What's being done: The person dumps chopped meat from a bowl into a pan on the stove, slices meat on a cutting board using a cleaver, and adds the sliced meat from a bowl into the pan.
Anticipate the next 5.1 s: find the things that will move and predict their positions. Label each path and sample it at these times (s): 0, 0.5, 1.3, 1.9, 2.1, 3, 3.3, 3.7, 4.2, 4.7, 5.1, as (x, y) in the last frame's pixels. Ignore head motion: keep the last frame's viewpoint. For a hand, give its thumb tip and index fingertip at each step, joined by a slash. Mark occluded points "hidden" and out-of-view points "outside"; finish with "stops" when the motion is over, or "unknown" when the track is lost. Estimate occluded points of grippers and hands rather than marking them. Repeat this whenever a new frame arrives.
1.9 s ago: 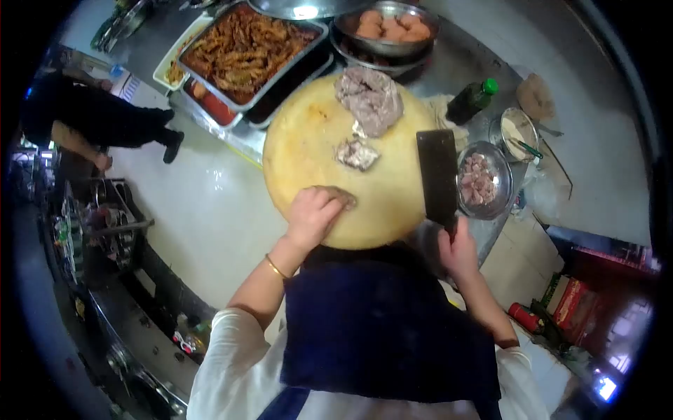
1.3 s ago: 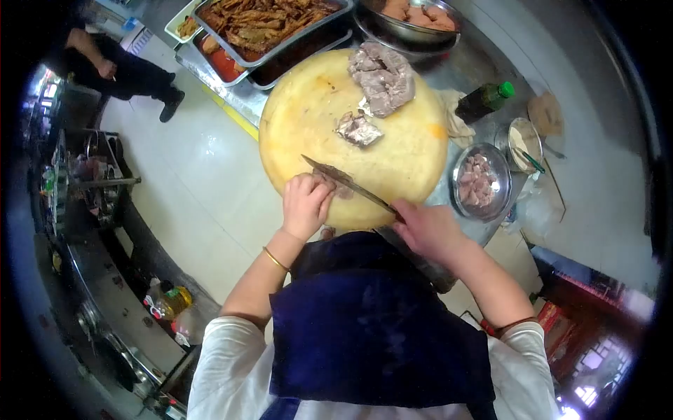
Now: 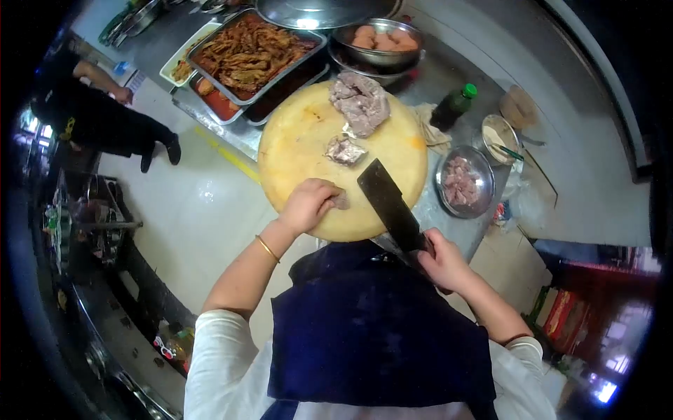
metal cleaver: (392, 207) (382, 216) (374, 200) (347, 193) (355, 193) (335, 202) (328, 195) (372, 195) (371, 229) (508, 224) (430, 203)
small strip of lean cooked meat: (338, 199) (360, 204) (352, 208) (356, 200) (350, 207) (347, 216) (341, 220) (342, 211) hidden hidden hidden
left hand: (334, 206)/(337, 192) (359, 212)/(357, 207) (354, 216)/(348, 208) (354, 215)/(348, 209) (350, 218)/(345, 204) (346, 226)/(340, 214) (343, 230)/(337, 219) (343, 219)/(334, 209) (365, 193)/(361, 181) (477, 178)/(480, 165) (351, 158)/(343, 146)
right hand: (418, 256)/(423, 238) (415, 263)/(421, 251) (407, 241)/(414, 227) (382, 228)/(390, 216) (390, 227)/(396, 215) (369, 233)/(375, 219) (365, 231)/(372, 214) (400, 233)/(400, 218) (387, 248)/(383, 242) (497, 257)/(497, 250) (451, 250)/(452, 230)

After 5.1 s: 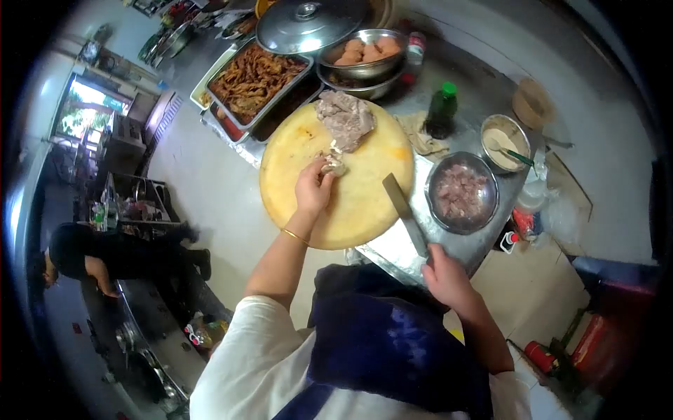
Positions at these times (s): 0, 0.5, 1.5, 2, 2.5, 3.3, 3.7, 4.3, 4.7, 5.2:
metal cleaver: (406, 216) (409, 211) (309, 187) (303, 174) (303, 198) (288, 174) (329, 175) (311, 173) (294, 187) (288, 184)
small chunk of fatty cooked meat: (333, 165) (283, 185) (307, 197) (303, 196) (306, 202) (305, 201) (315, 199) (310, 203) stops
left hand: (332, 172)/(325, 161) (278, 188)/(279, 176) (295, 205)/(297, 194) (292, 204)/(293, 192) (291, 204)/(294, 197) (292, 203)/(292, 195) (305, 195)/(304, 189) (300, 206)/(298, 195) (289, 201)/(286, 197) (298, 203)/(296, 198)
right hand: (425, 267)/(432, 245) (423, 255)/(430, 246) (320, 223)/(332, 213) (318, 211)/(325, 198) (313, 238)/(322, 223) (304, 204)/(314, 186) (346, 216)/(355, 205) (332, 205)/(338, 193) (322, 220)/(328, 208) (312, 211)/(321, 201)

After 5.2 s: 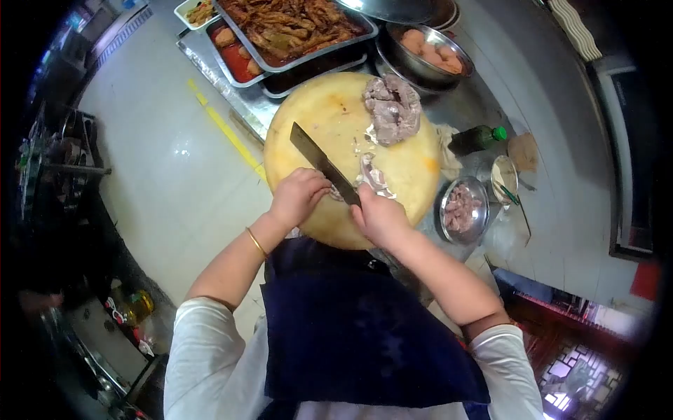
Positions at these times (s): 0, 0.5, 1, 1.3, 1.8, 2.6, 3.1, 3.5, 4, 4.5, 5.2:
metal cleaver: (325, 166) (393, 169) (440, 185) (414, 207) (397, 223) (361, 203) (376, 210) (374, 189) (370, 188) (273, 214) (266, 221)
small chunk of fatty cooked meat: (333, 192) (338, 194) (350, 207) (355, 203) (356, 210) (350, 213) (346, 201) (346, 201) hidden hidden hidden
left hand: (326, 191)/(327, 184) (330, 196)/(339, 182) (346, 214)/(351, 203) (345, 197)/(353, 186) (357, 220)/(354, 200) (350, 217)/(349, 204) (348, 208)/(344, 197) (345, 214)/(340, 203) (362, 215)/(358, 210) (270, 213)/(275, 209) (265, 223)/(268, 210)
right hand: (356, 208)/(367, 198) (399, 220)/(403, 213) (430, 229)/(433, 222) (420, 256)/(426, 246) (413, 278)/(421, 261) (390, 245)/(397, 235) (403, 250)/(411, 241) (397, 232)/(404, 222) (397, 237)/(401, 225) (383, 234)/(369, 226) (394, 288)/(392, 287)

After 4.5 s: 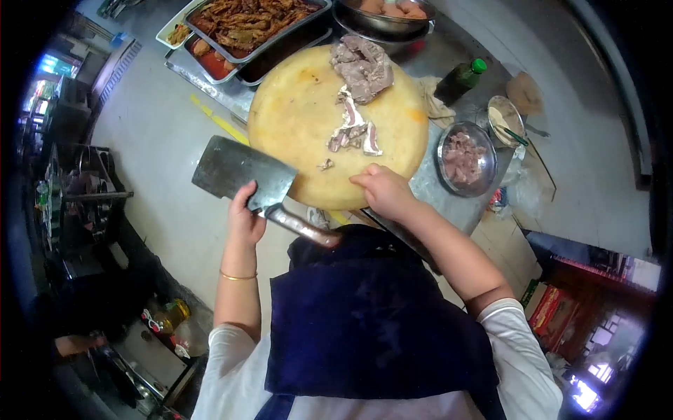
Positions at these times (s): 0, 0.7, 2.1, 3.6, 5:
metal cleaver: (252, 181) (252, 191) (431, 136) (394, 106) (394, 106)
large slice of fatty meat: (349, 111) (349, 111) (336, 128) (316, 128) (280, 135)
left hand: (252, 182)/(258, 178) (253, 194)/(257, 184) (330, 124)/(339, 117) (310, 137)/(303, 114) (269, 139)/(302, 129)
right hand: (370, 188)/(356, 182) (396, 248)/(396, 247) (437, 191)/(434, 166) (372, 124)/(356, 123) (449, 216)/(451, 212)

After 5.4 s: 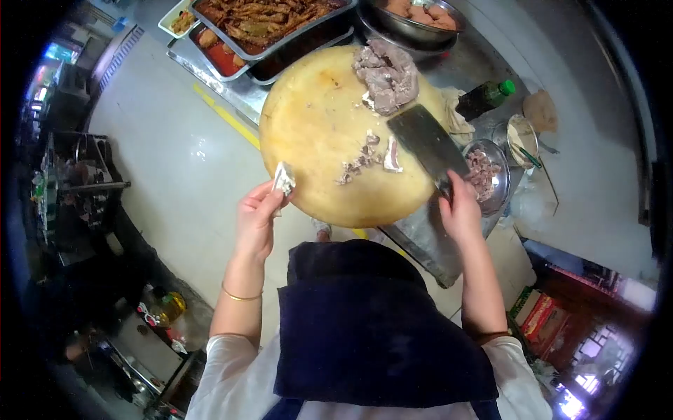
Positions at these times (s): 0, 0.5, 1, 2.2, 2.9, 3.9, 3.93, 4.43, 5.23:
metal cleaver: (429, 148) (351, 193) (378, 187) (395, 177) (404, 199) (396, 210) (392, 217) (369, 242) (487, 200)
large slice of fatty meat: (283, 181) (295, 162) (346, 175) (355, 166) (350, 174) (345, 183) (344, 184) (334, 190) hidden
left hand: (279, 190)/(285, 180) (292, 176)/(283, 166) (354, 190)/(341, 167) (342, 177)/(354, 168) (345, 184)/(347, 175) (341, 200)/(337, 188) (339, 200)/(336, 188) (331, 198)/(330, 192) (405, 161)/(399, 146)
right hand: (445, 198)/(451, 172) (402, 244)/(401, 218) (415, 254)/(418, 224) (417, 243)/(420, 224) (405, 247)/(408, 232) (399, 239)/(405, 225) (399, 244)/(405, 227) (397, 250)/(400, 237) (445, 236)/(449, 235)

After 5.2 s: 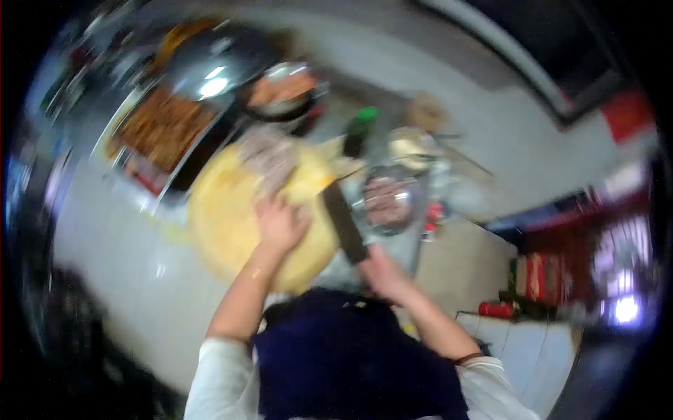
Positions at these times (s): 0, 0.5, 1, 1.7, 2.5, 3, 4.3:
metal cleaver: (344, 223) (347, 218) (350, 212) (302, 243) (285, 256) (282, 262) (325, 217)

